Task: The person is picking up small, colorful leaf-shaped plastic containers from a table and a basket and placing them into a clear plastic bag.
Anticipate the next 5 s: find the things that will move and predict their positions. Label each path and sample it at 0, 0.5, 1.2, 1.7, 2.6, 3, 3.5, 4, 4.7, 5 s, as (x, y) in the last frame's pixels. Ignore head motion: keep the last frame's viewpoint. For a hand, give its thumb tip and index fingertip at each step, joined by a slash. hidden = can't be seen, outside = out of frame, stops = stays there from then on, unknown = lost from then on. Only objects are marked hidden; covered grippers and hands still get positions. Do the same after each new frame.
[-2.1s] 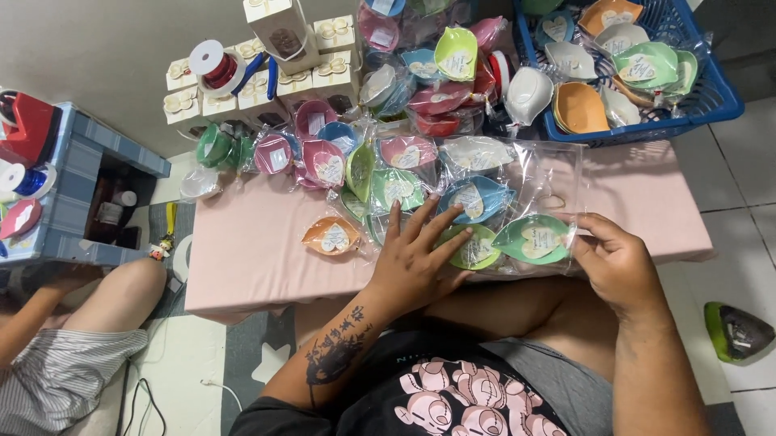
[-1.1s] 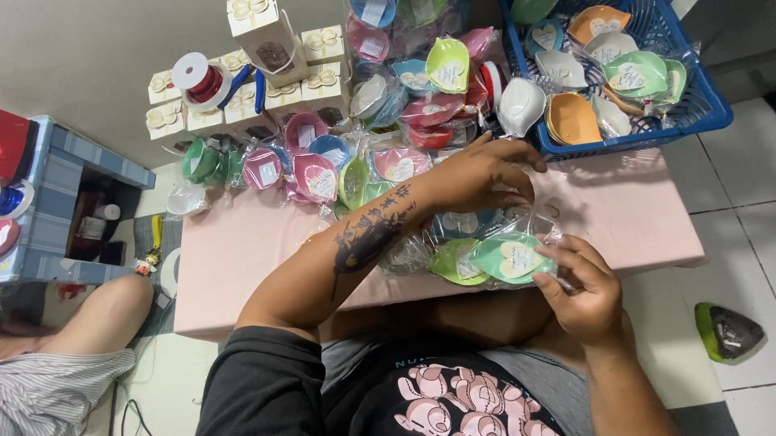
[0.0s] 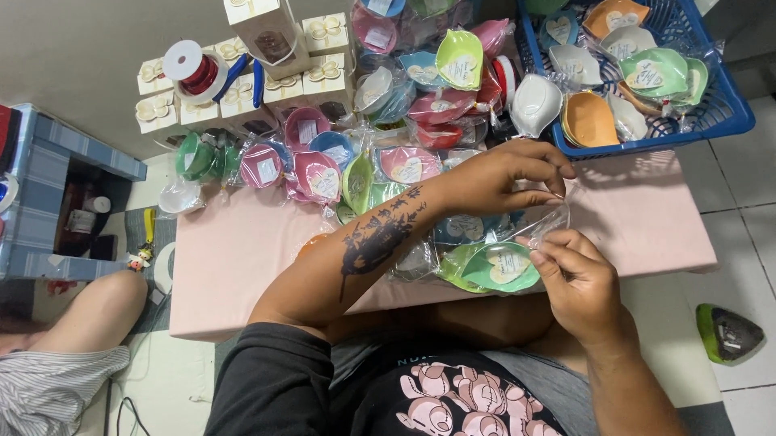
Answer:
green leaf-shaped dish: (502, 266) (498, 269) (491, 268) (485, 268) (479, 273) (474, 277) (477, 276) (473, 282) (485, 284) (485, 284)
large clear plastic bag: (491, 224) (488, 227) (488, 228) (487, 228) (490, 228) (479, 227) (474, 229) (474, 229) (479, 231) (486, 235)
left hand: (561, 202)/(563, 201) (560, 204)/(559, 203) (559, 206)/(559, 203) (561, 205)/(561, 201) (542, 203)/(565, 185) (453, 298)/(473, 236) (459, 298)/(461, 238) (460, 299)/(462, 236) (485, 305)/(484, 236) (502, 285)/(499, 212)
right hand: (533, 252)/(533, 247) (524, 256)/(536, 252) (535, 253)/(527, 256) (518, 255)/(519, 249) (518, 281)/(518, 257) (503, 273)/(494, 261) (515, 267)/(505, 260) (504, 276)/(494, 265) (511, 273)/(508, 265) (545, 268)/(540, 241)

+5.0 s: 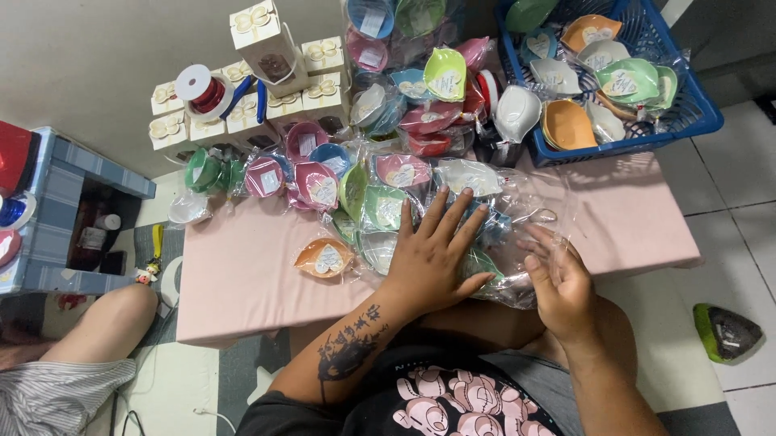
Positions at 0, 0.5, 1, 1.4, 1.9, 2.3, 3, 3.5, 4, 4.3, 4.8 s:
large clear plastic bag: (473, 230) (475, 227) (465, 227) (454, 226) (450, 229) (449, 229) (448, 226) (453, 231) stops
left hand: (490, 276)/(483, 207) (499, 272)/(489, 207) (505, 255)/(493, 196) (507, 229)/(490, 171) (466, 210)/(451, 151) (463, 215)/(460, 169) (476, 217)/(475, 175) (494, 228)/(486, 177) (491, 222)/(488, 176) (493, 218)/(485, 172) (499, 230)/(486, 175)
right hand: (529, 259)/(524, 234) (506, 240)/(501, 229) (528, 219)/(532, 189) (527, 213)/(522, 184) (518, 217)/(511, 191) (509, 222)/(496, 203) (506, 212)/(490, 196) (547, 221)/(529, 198) (522, 253)/(522, 231) (501, 276)/(508, 260) (521, 259)/(512, 255)

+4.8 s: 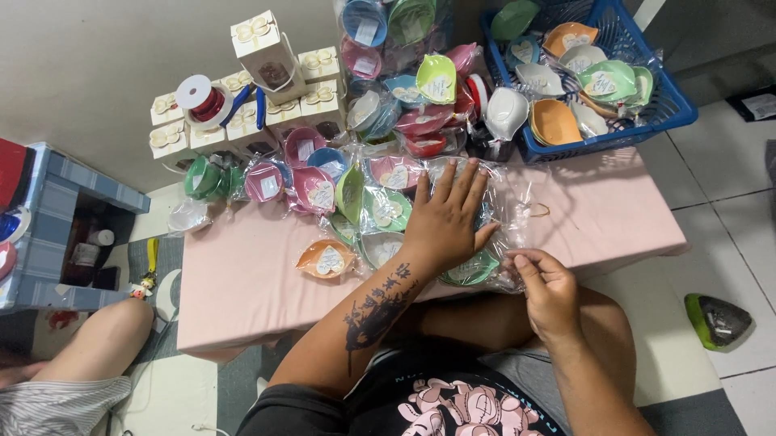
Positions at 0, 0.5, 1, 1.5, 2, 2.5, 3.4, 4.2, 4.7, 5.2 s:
left hand: (498, 225)/(482, 173) (498, 225)/(482, 173) (501, 223)/(488, 176) (498, 214)/(485, 176) (470, 222)/(450, 175) (481, 227)/(462, 180) (502, 226)/(494, 178) (498, 223)/(489, 175) stops
right hand: (519, 254)/(511, 251) (558, 214)/(574, 198) (517, 213)/(509, 199) (535, 210)/(534, 183) (526, 197)/(514, 174) (507, 201)/(504, 172) (515, 203)/(497, 177) (511, 201)/(497, 177) (511, 199)/(497, 175) (500, 207)/(485, 183)

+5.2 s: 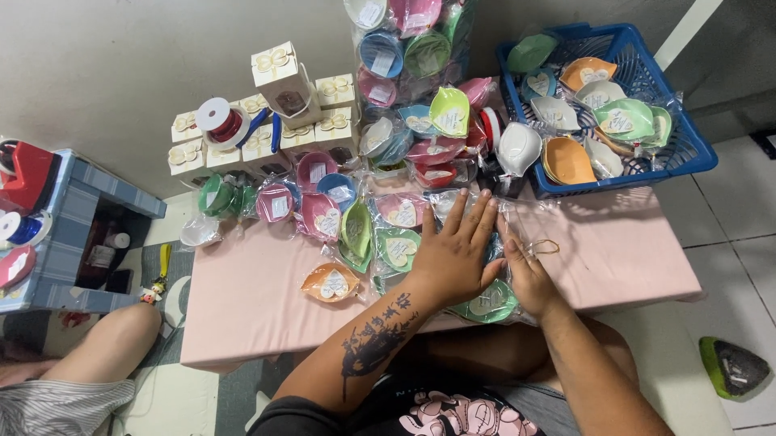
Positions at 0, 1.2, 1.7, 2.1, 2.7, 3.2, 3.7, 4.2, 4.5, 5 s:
large clear plastic bag: (457, 256) (461, 255) (460, 255) (459, 254) (464, 252) (474, 253) (472, 255) (473, 256) (470, 257) (466, 257)
left hand: (503, 260)/(493, 205) (411, 291)/(414, 256) (408, 291)/(417, 262) (414, 288)/(413, 267) (503, 251)/(481, 204) stops
right hand: (508, 242)/(494, 215) (569, 253)/(545, 248) (559, 244)/(535, 251) (547, 240)/(527, 246) (563, 246)/(536, 252) (593, 249)/(577, 242) (503, 251)/(499, 239) (522, 299)/(514, 275) (514, 302)/(508, 285) (517, 304)/(513, 287)

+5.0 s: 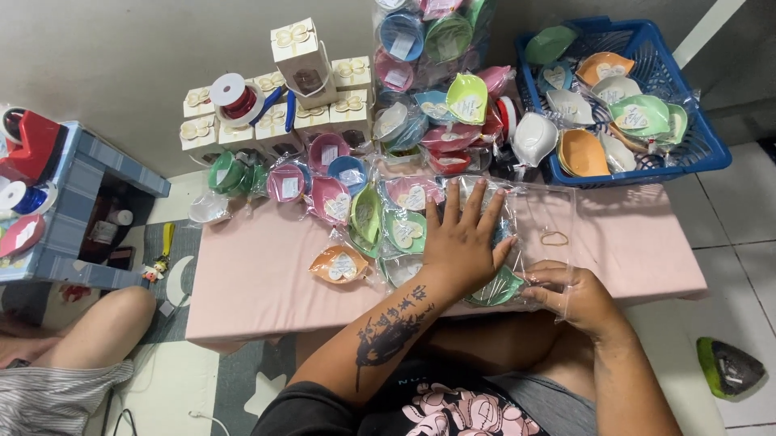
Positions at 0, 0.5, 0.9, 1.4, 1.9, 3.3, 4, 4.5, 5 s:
wrapped pale green leaf dish: (639, 116) (639, 116) (639, 116) (639, 116) (639, 116) (636, 110) (643, 197) (552, 218) (654, 206)
right hand: (523, 294)/(520, 277) (538, 264)/(520, 261) (561, 233)/(553, 239) (573, 205)/(556, 209) (606, 198)/(571, 208) (628, 126)/(661, 93) (667, 199)/(683, 201) (570, 219)/(576, 207) (684, 218)/(691, 207)

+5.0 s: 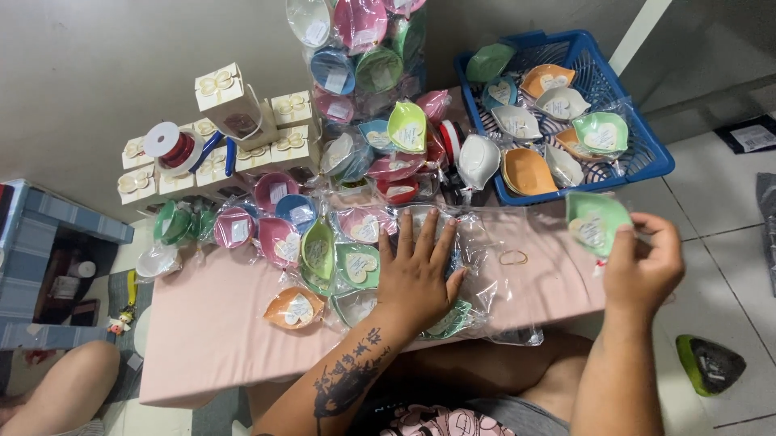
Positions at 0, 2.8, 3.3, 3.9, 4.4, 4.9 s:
wrapped pale green leaf dish: (597, 222) hidden hidden (554, 142) stops
wrapped white and green round bowls: (164, 245) (165, 236) (159, 270) (412, 344) (599, 298) (558, 231)
left hand: (467, 269)/(451, 220) (179, 251)/(155, 220) (191, 283)/(155, 248) (418, 376)/(411, 344) (457, 364)/(459, 310) (428, 310)/(441, 275)

